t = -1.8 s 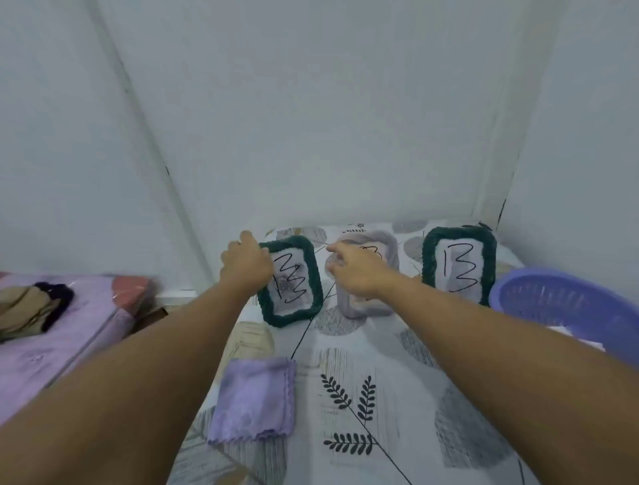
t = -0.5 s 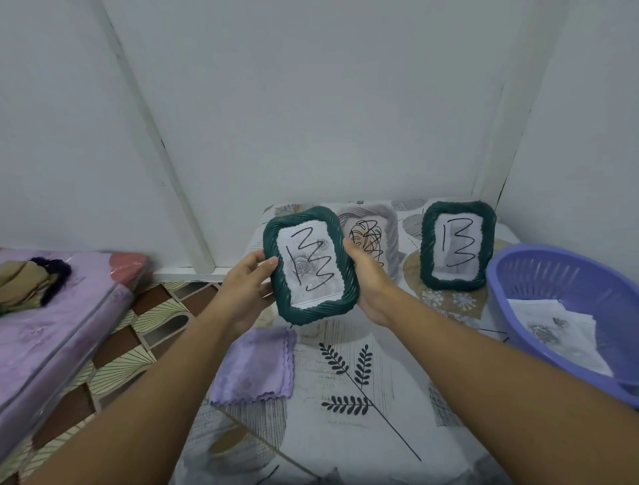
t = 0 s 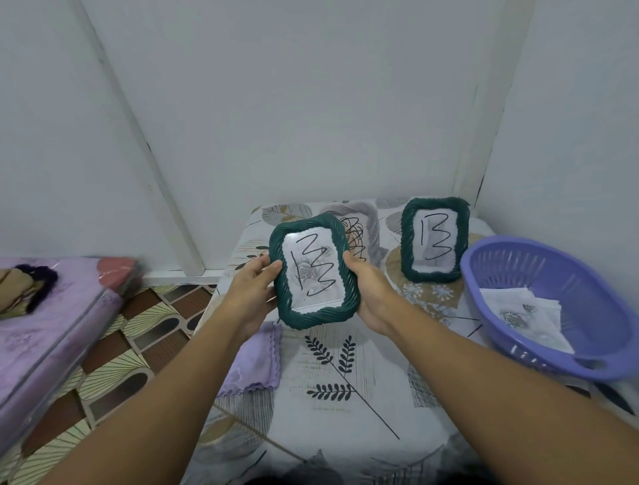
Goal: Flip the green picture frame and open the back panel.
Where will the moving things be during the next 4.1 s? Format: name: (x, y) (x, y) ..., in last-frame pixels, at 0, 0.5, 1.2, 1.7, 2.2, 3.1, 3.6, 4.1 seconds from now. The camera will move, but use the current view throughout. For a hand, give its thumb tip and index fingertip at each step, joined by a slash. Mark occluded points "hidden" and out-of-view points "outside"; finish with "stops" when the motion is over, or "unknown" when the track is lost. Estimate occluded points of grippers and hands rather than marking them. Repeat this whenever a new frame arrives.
green woven picture frame: (313, 271) (305, 249) (341, 313) (349, 338) (354, 346) stops
brown cardboard back panel: hidden hidden (341, 313) (348, 338) (353, 345) stops
left hand: (280, 265)/(288, 260) (318, 234)/(312, 251) (310, 291)/(314, 293) (324, 307)/(313, 299) (321, 308)/(312, 305) (326, 304)/(320, 311) (315, 309)/(319, 309) (315, 309)/(318, 308)
right hand: (342, 256)/(327, 259) (325, 264)/(318, 257) (362, 283)/(361, 278) (382, 315)/(385, 322) (381, 312)/(387, 314) (369, 302)/(381, 308) (368, 302)/(382, 309) (375, 303)/(381, 310)

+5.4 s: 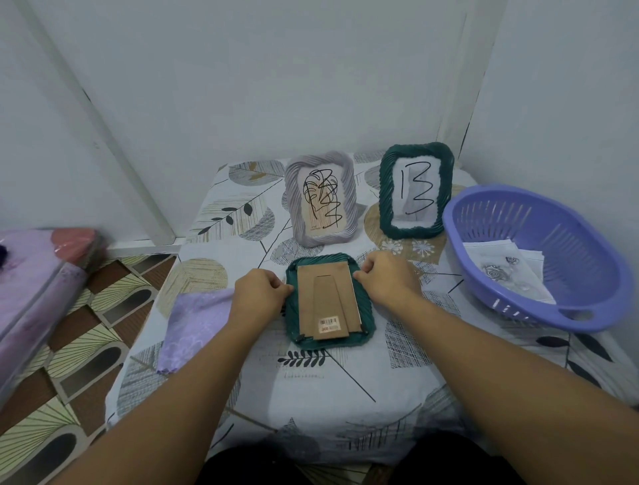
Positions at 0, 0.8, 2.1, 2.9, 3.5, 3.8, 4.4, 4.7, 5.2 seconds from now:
left hand: (289, 284)/(280, 297) (298, 341)/(301, 340) (294, 338)/(306, 338) (294, 343)/(310, 348) (299, 350)/(306, 344) (299, 351)/(305, 347) (300, 352)/(303, 346) (300, 351)/(303, 345) (296, 349)/(303, 338)
right hand: (358, 270)/(367, 275) (361, 332)/(365, 330) (361, 334)/(364, 330) (361, 334)/(364, 330) (364, 334)/(361, 329) (363, 333)/(359, 332) (363, 338)/(356, 342) (370, 336)/(359, 342) (369, 317)/(364, 316)

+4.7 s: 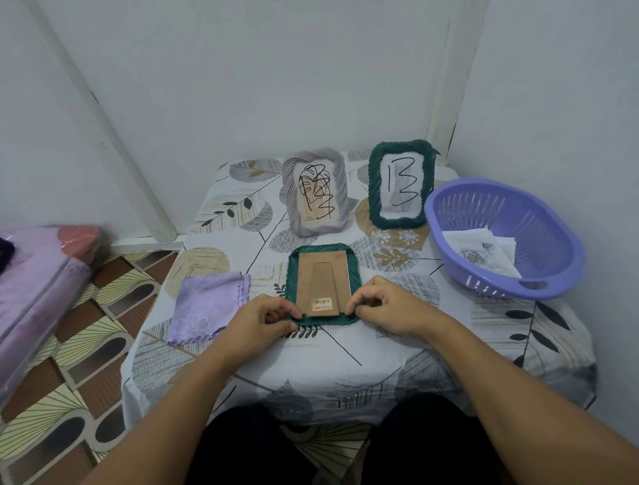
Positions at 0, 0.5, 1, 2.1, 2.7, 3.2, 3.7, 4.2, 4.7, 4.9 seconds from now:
brown cardboard back panel: (323, 283) (323, 283) (323, 283) (311, 282) (310, 279) (310, 278) (311, 280) (308, 276) (315, 267) (322, 266)
left hand: (295, 325)/(298, 319) (292, 322)/(298, 312) (283, 287)/(280, 292) (280, 288)/(278, 295) (294, 274)/(285, 283) (299, 280)/(292, 283) (296, 281)/(289, 282) (292, 274)/(292, 283) (283, 268)/(281, 272) (282, 277)/(275, 280)
right hand: (357, 310)/(348, 315) (357, 293)/(352, 293) (348, 281)/(345, 279) (296, 286)/(324, 259) (293, 277)/(328, 260) (295, 278)/(330, 261) (295, 278)/(324, 269) (302, 268)/(331, 258) (323, 258)/(332, 250) (331, 257)/(338, 249)

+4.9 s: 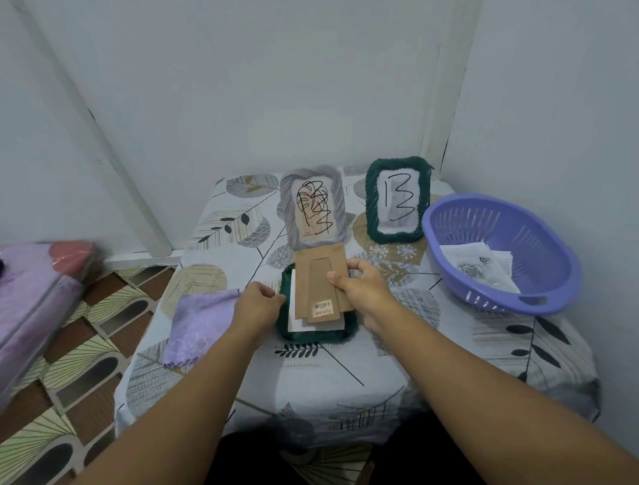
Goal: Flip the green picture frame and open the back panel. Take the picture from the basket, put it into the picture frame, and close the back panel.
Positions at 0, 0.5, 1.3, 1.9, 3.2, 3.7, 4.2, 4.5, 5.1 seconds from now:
brown cardboard back panel: (321, 283) (361, 286) (373, 295) (384, 297) stops
white paper with faint gray print: (304, 316) (304, 316) (304, 316) (311, 301) (305, 301) (307, 301) (308, 280) (323, 273) (401, 269)
left hand: (281, 294)/(275, 297) (268, 301)/(266, 308) (270, 302)/(267, 307) (285, 294)/(268, 297) (286, 302)/(278, 308) (287, 303)/(285, 305) (285, 277)/(279, 285) (300, 268)/(296, 274) (364, 260)/(361, 273)
right hand: (330, 274)/(338, 265) (368, 276)/(376, 268) (378, 286)/(393, 281) (322, 294)/(330, 290) (319, 305)/(332, 288) (319, 307)/(331, 292) (324, 275)/(329, 291) (338, 267)/(335, 276) (427, 263)/(441, 243)

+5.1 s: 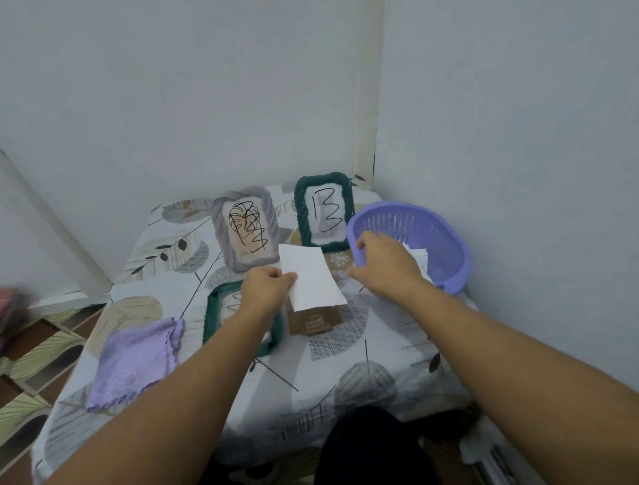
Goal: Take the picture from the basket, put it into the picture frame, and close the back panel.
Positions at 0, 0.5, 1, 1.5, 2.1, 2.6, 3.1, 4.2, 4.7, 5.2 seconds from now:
white paper with faint gray print: (310, 277) (349, 280) (372, 284) (368, 292) stops
white paper with gray flower drawing: (414, 262) (414, 262) (414, 262) (414, 262) (397, 266) (395, 266) (393, 255) (310, 250) (250, 290) (240, 312)
left hand: (294, 272)/(292, 284) (334, 274)/(328, 283) (360, 279)/(356, 284) (344, 259)/(339, 270) (362, 247)/(358, 263) (364, 247)/(360, 261) (365, 248)/(359, 263) (283, 242)/(284, 247) (229, 274)/(225, 285) (220, 301)/(215, 307)
right hand: (349, 268)/(360, 249) (393, 271)/(393, 275) (392, 275)/(390, 277) (379, 286)/(382, 284) (412, 267)/(417, 262) (425, 266)/(421, 254) (420, 252)/(417, 251) (329, 220)/(330, 227) (273, 284)/(278, 282) (258, 302)/(268, 302)

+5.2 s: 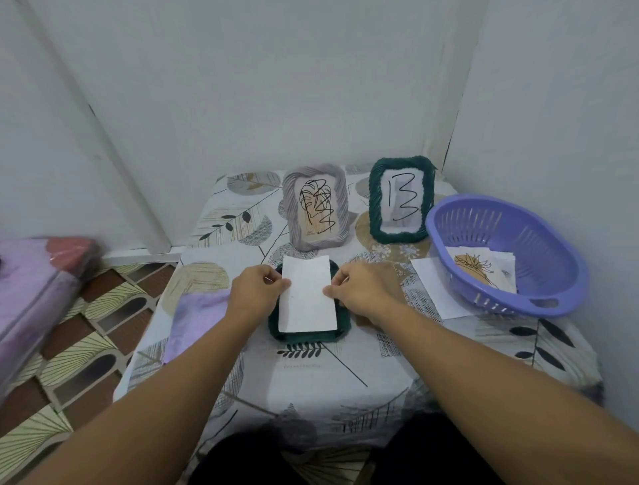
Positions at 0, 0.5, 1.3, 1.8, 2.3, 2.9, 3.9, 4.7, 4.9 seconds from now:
brown cardboard back panel: (381, 287) (381, 287) (381, 287) (381, 287) (381, 287) (375, 293) (352, 267) (304, 293) (306, 296)
white paper with gray flower drawing: (308, 294) (306, 298) (306, 296) (308, 295) (309, 293) (324, 305) (324, 305) (324, 305) hidden
left hand: (287, 279)/(282, 284) (290, 288)/(281, 289) (292, 287)/(285, 281) (292, 287)/(283, 282) (290, 283)/(283, 282) (273, 289)/(268, 292) (284, 257)/(282, 267) (281, 285)/(279, 291) (284, 289)/(281, 296)
right hand: (327, 286)/(337, 288) (328, 291)/(335, 286) (326, 289)/(329, 272) (328, 289)/(328, 272) (326, 284)/(330, 272) (360, 292)/(399, 256) (335, 265)/(368, 242) (324, 287)/(323, 282) (328, 290)/(326, 287)

